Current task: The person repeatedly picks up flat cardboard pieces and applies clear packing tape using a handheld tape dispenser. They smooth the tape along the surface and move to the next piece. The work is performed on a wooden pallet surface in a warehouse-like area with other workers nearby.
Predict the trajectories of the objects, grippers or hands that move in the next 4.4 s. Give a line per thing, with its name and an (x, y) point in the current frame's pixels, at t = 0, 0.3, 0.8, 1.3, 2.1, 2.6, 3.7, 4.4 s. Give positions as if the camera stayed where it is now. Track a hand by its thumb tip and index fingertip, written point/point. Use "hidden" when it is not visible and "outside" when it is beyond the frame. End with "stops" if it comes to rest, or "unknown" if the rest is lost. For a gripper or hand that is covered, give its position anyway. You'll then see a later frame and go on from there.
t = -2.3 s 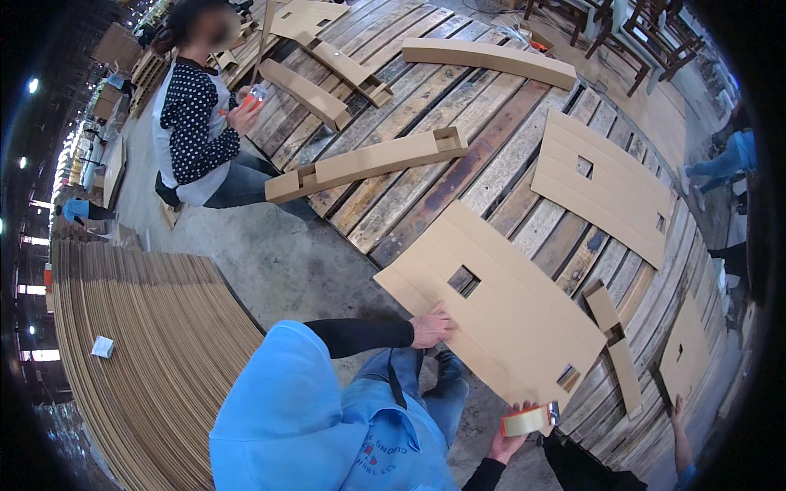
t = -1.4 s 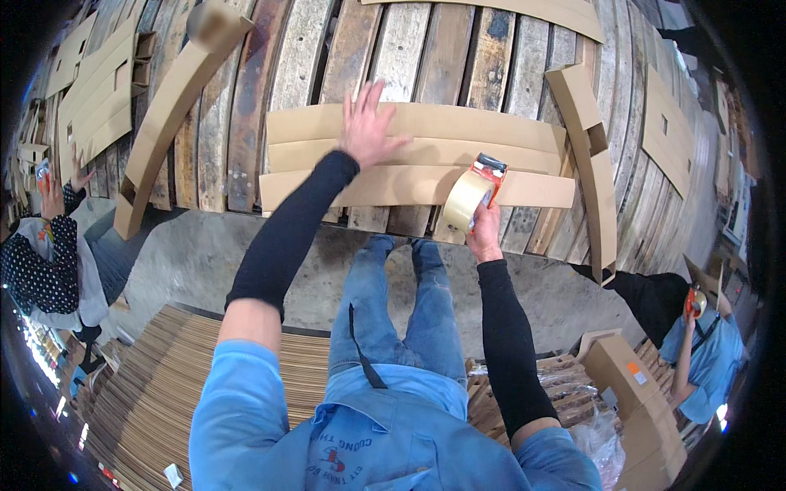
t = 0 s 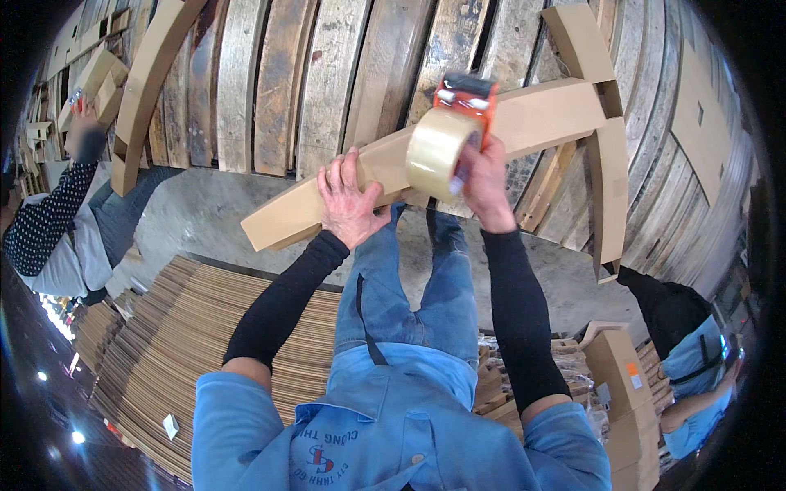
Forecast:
orange tape dispenser with clear tape: (450, 137) (485, 161) (479, 116) (490, 99) (495, 150) (479, 143) hidden (597, 311)
creased cardboard piece with cutouts: (411, 156) (405, 166) (413, 151) (412, 141) (429, 144) (476, 164) (475, 162) (389, 94)
left hand: (383, 208)/(372, 192) (387, 204)/(380, 194) (418, 164)/(413, 149) (436, 150)/(425, 137) (437, 142)/(435, 126) (448, 150)/(439, 116) (483, 130)/(463, 107) (427, 102)/(429, 81)
right hand: (452, 148)/(445, 131) (486, 149)/(470, 132) (464, 119)/(465, 100) (490, 111)/(488, 73) (496, 174)/(491, 150) (486, 172)/(477, 149) (496, 172)/(493, 162) (598, 312)/(606, 302)

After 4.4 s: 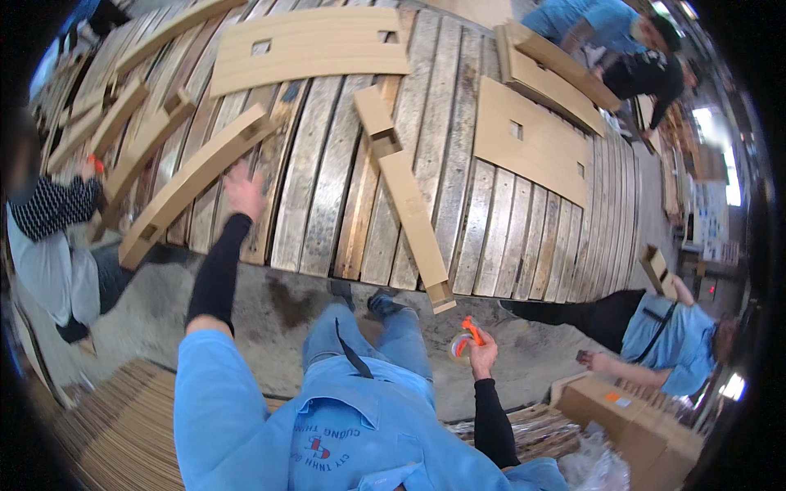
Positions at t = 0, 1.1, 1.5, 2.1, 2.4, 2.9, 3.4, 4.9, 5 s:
orange tape dispenser with clear tape: (467, 338) (498, 310) (516, 292) (513, 276) (497, 259) (490, 260) (517, 265) (516, 255) (510, 249)
creased cardboard piece with cutouts: (196, 176) (282, 127) (282, 127) hidden hidden hidden hidden hidden hidden
creased cardboard piece with cutouts: (537, 141) (523, 145) (522, 164) (469, 203) (468, 202) (476, 208) (465, 217) (479, 240) (477, 240)
left hand: (260, 197)/(260, 184) (463, 152)/(441, 147) (446, 180)/(438, 176) (363, 233)/(338, 226) (379, 237)/(352, 229) (427, 271)/(417, 253) (457, 258)/(456, 252) stops
right hand: (467, 337)/(475, 328) (501, 313)/(506, 306) (522, 298)/(522, 289) (515, 275)/(509, 269) (498, 259)/(499, 255) (491, 263)/(491, 261) (517, 266)/(516, 256) (518, 271)/(524, 258) (513, 260)/(518, 245)

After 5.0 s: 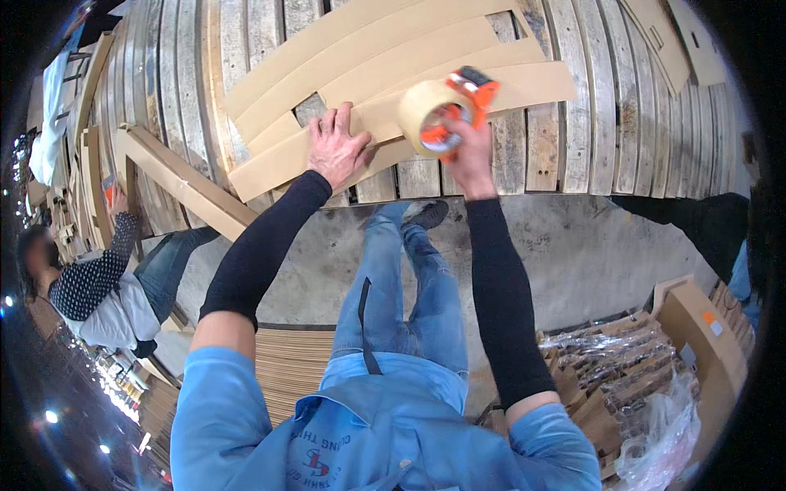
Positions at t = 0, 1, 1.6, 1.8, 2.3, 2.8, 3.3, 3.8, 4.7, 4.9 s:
orange tape dispenser with clear tape: (445, 113) (424, 102) (455, 141) (456, 135) (425, 93) (473, 145) (445, 102) (497, 123) (571, 164) (590, 170)
creased cardboard piece with cutouts: (393, 117) (386, 126) (400, 120) (407, 116) (420, 107) (410, 79) (396, 63) (397, 53) (235, 21) (235, 21)
creased cardboard piece with cutouts: (375, 61) (375, 61) (375, 61) (375, 61) (375, 61) (375, 61) (375, 61) (375, 61) (426, 86) (434, 80)
left hand: (366, 155)/(362, 143) (410, 139)/(405, 126) (415, 141)/(424, 110) (417, 137)/(421, 101) (416, 147)/(405, 113) (404, 108)/(386, 84) (409, 76)/(390, 66) (422, 75)/(406, 53) (399, 202)/(394, 176) (407, 196)/(412, 178)
right hand: (452, 132)/(467, 102) (422, 105)/(431, 92) (459, 164)/(459, 139) (465, 164)/(463, 137) (433, 114)/(428, 92) (479, 170)/(475, 146) (449, 132)/(444, 105) (427, 98)/(425, 89) (582, 165)/(552, 149) (588, 174)/(566, 151)

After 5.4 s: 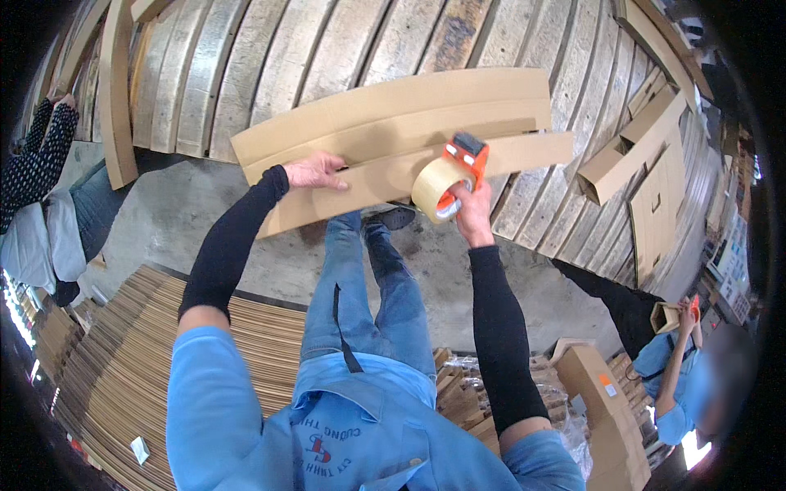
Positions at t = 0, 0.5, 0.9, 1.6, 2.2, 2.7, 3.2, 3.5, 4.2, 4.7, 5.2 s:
orange tape dispenser with clear tape: (450, 179) (466, 155) (479, 171) (480, 142) (490, 169) (485, 129) (506, 145) (505, 175) (544, 190) (563, 324) (574, 321)
creased cardboard piece with cutouts: (399, 145) (419, 151) (432, 152) (447, 154) (449, 131) (453, 116) (472, 110) (478, 111) (456, 61) (482, 53) (482, 53)
folded cardboard tube: (632, 147) (632, 147) (632, 147) (632, 147) (632, 147) (632, 147) (632, 147) (632, 147) (632, 147) (605, 177) (636, 159)
left hand: (346, 190)/(351, 180) (385, 138)/(358, 105) (397, 194)/(395, 166) (435, 168)/(440, 161) (431, 141)/(427, 120) (436, 139)/(445, 102) (459, 107)/(451, 92) (457, 113)/(456, 104) (413, 84)/(414, 54) (564, 276)/(571, 270) (605, 269)/(609, 261)
right hand: (450, 185)/(454, 163) (464, 152)/(463, 138) (482, 168)/(480, 151) (481, 156)/(488, 138) (488, 191)/(493, 171) (483, 157)/(486, 132) (502, 168)/(507, 145) (499, 198)/(504, 177) (548, 205)/(558, 176) (564, 336)/(561, 313) (578, 319)/(574, 305)

